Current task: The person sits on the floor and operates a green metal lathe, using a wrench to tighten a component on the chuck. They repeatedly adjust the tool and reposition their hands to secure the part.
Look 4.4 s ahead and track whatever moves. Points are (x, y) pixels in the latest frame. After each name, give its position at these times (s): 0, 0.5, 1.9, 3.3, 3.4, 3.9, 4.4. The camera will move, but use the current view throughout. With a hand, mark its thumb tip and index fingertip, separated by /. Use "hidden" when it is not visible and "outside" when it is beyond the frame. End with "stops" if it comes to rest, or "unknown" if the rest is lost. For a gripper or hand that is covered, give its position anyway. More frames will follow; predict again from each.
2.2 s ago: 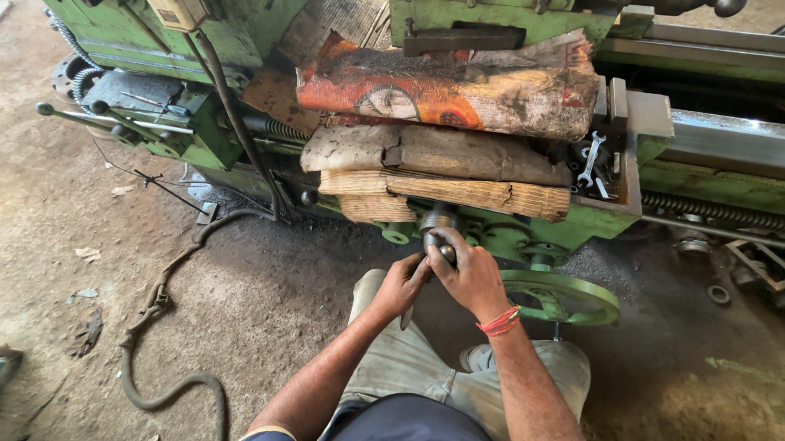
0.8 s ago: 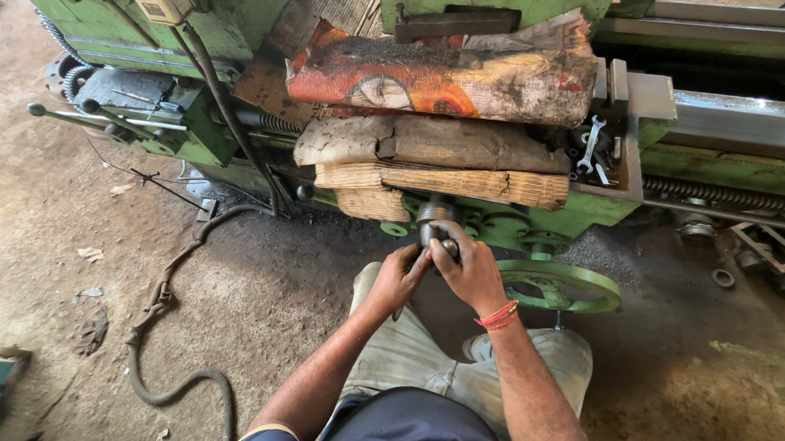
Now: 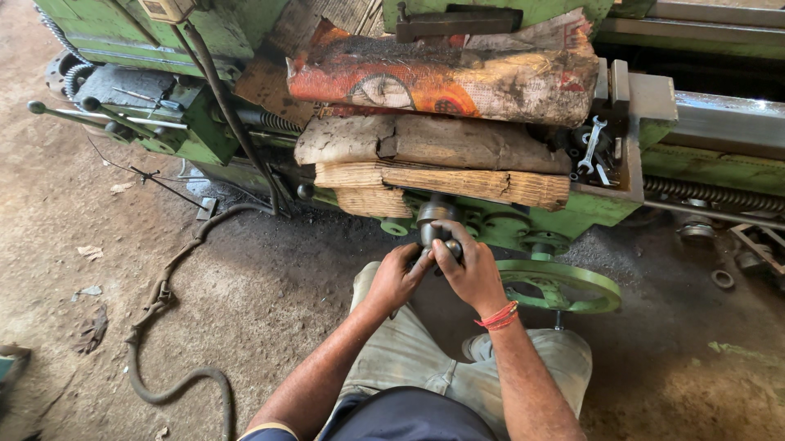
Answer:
left hand: (434, 254)/(423, 259) (435, 257)/(422, 258) (432, 250)/(416, 252) (432, 247)/(414, 242) (432, 247)/(413, 241) (429, 249)/(410, 240) (428, 258)/(405, 247)
right hand: (437, 243)/(438, 226) (437, 246)/(464, 230) (435, 240)/(433, 251) (435, 236)/(431, 251) (435, 237)/(431, 250) (434, 238)/(433, 249) (434, 248)/(432, 258)

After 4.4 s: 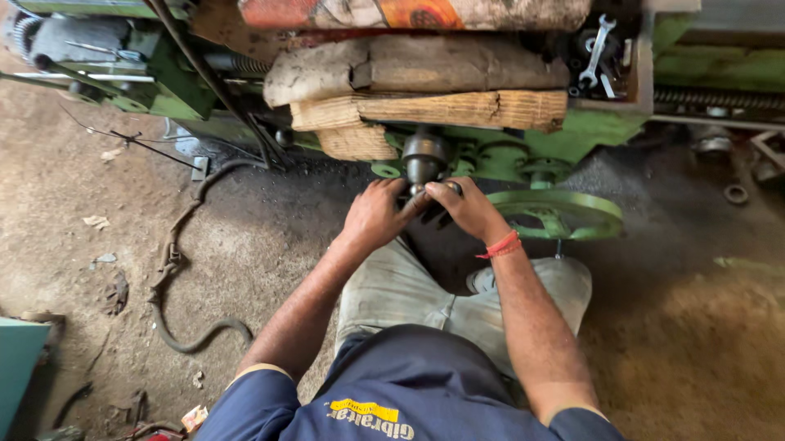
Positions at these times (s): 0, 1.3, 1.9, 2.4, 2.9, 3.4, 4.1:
steel ball crank handle: (417, 190) (439, 188) (438, 192) (434, 192) (431, 194) (429, 194) (421, 200)
left hand: (427, 199)/(403, 190) (448, 201)/(420, 192) (446, 205)/(419, 195) (445, 205)/(412, 192) (438, 205)/(407, 190) (436, 206)/(404, 192) (419, 202)/(398, 193)
right hand: (432, 187)/(431, 199) (458, 186)/(442, 199) (458, 190)/(450, 205) (456, 190)/(443, 204) (456, 193)/(439, 205) (450, 193)/(437, 202) (443, 199)/(426, 204)

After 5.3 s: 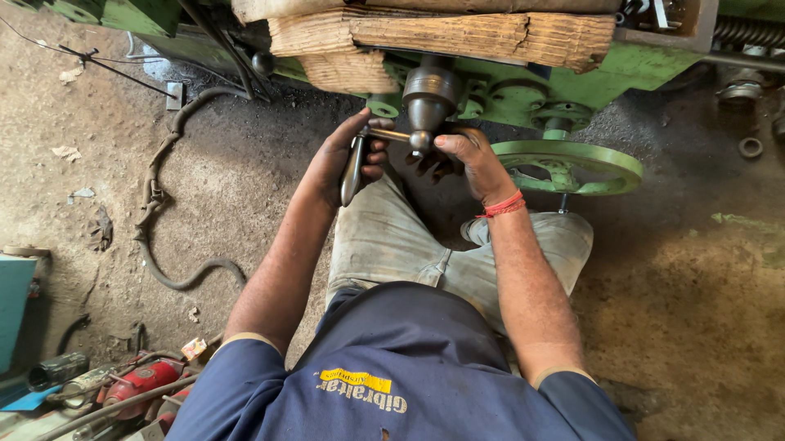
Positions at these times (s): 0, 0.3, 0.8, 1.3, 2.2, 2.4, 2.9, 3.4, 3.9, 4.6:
left hand: (364, 109)/(388, 124) (347, 101)/(378, 114) (351, 98)/(361, 130) (353, 97)/(361, 127) (360, 96)/(370, 123) (361, 96)/(372, 122) (363, 99)/(376, 123) (367, 99)/(379, 123) (368, 101)/(381, 124) (371, 100)/(386, 121)

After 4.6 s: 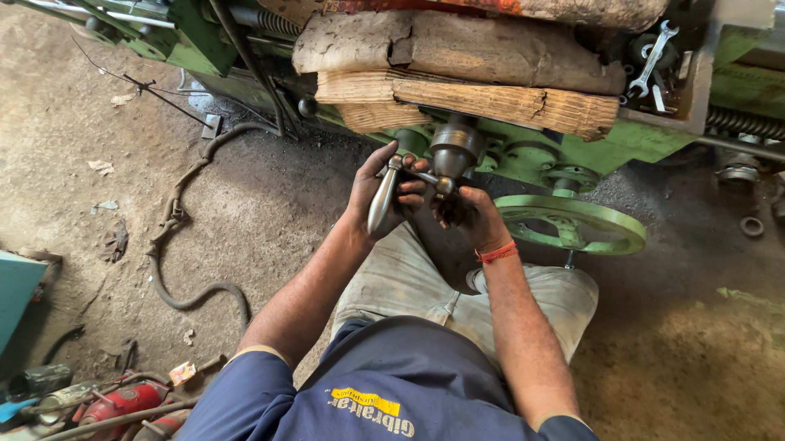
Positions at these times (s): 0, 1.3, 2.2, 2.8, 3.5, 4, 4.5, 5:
steel ball crank handle: (410, 173) (413, 162) (413, 162) (412, 164) (410, 165) (475, 81) (591, 10) (707, 12)
left hand: (391, 142)/(404, 162) (393, 129)/(407, 150) (391, 129)/(409, 148) (392, 133)/(409, 149) (393, 144)/(411, 153) (462, 55)/(489, 78) (603, 12)/(613, 14) (703, 14)/(703, 15)
right hand: (469, 186)/(438, 190) (466, 176)/(438, 179) (464, 176)/(437, 181) (463, 178)/(435, 182) (462, 182)/(432, 185) (542, 77)/(543, 74) outside outside

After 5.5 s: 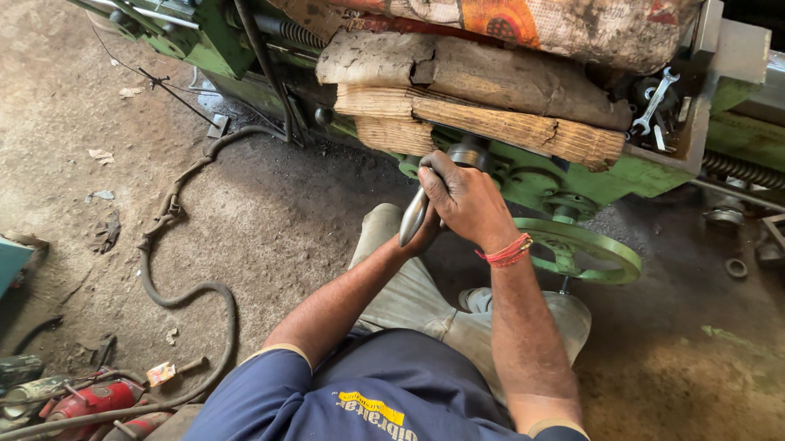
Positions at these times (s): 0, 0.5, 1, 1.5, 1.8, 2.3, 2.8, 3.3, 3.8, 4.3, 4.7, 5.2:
steel ball crank handle: (418, 206) (423, 207) (456, 196) (484, 201) (483, 203) (493, 202) (622, 148) (622, 148) (638, 144) (713, 108) (723, 105) (728, 107)
left hand: (440, 191)/(454, 181) (444, 194)/(455, 181) (471, 190)/(482, 183) (498, 186)/(508, 178) (493, 186)/(507, 179) (493, 186)/(510, 192) (615, 139)/(623, 150) (606, 148)/(612, 156) (625, 145)/(625, 156) (676, 104)/(684, 124) (677, 106)/(683, 125) (689, 105)/(691, 126)
right hand: (425, 173)/(427, 173) (430, 172)/(431, 173) (469, 165)/(466, 166) (509, 164)/(502, 167) (509, 167)/(501, 170) (522, 167)/(512, 169) (691, 94)/(671, 99) (693, 93)/(671, 100) (720, 85)/(696, 91) outside outside/(782, 54) outside

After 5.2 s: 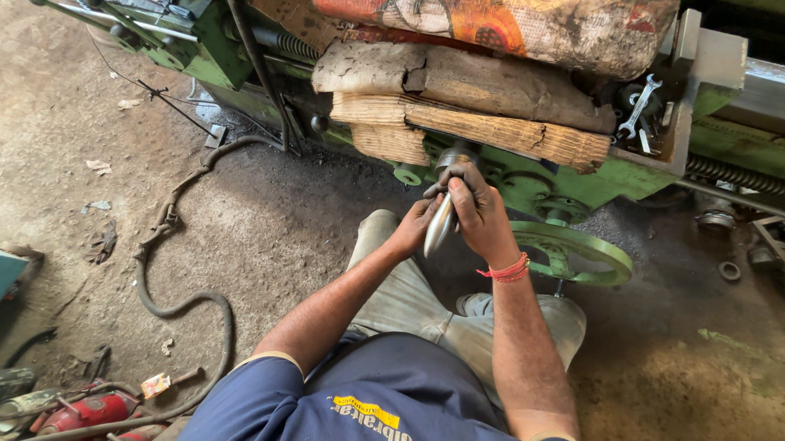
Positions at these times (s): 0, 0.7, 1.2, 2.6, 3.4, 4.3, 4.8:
steel ball crank handle: (443, 213) (560, 136) (562, 138) outside outside outside outside
left hand: (439, 198)/(454, 215) (539, 133)/(545, 151) (543, 131)/(549, 144) outside outside outside outside
right hand: (458, 181)/(445, 183) (600, 88)/(581, 93) (607, 85)/(587, 90) outside outside outside outside

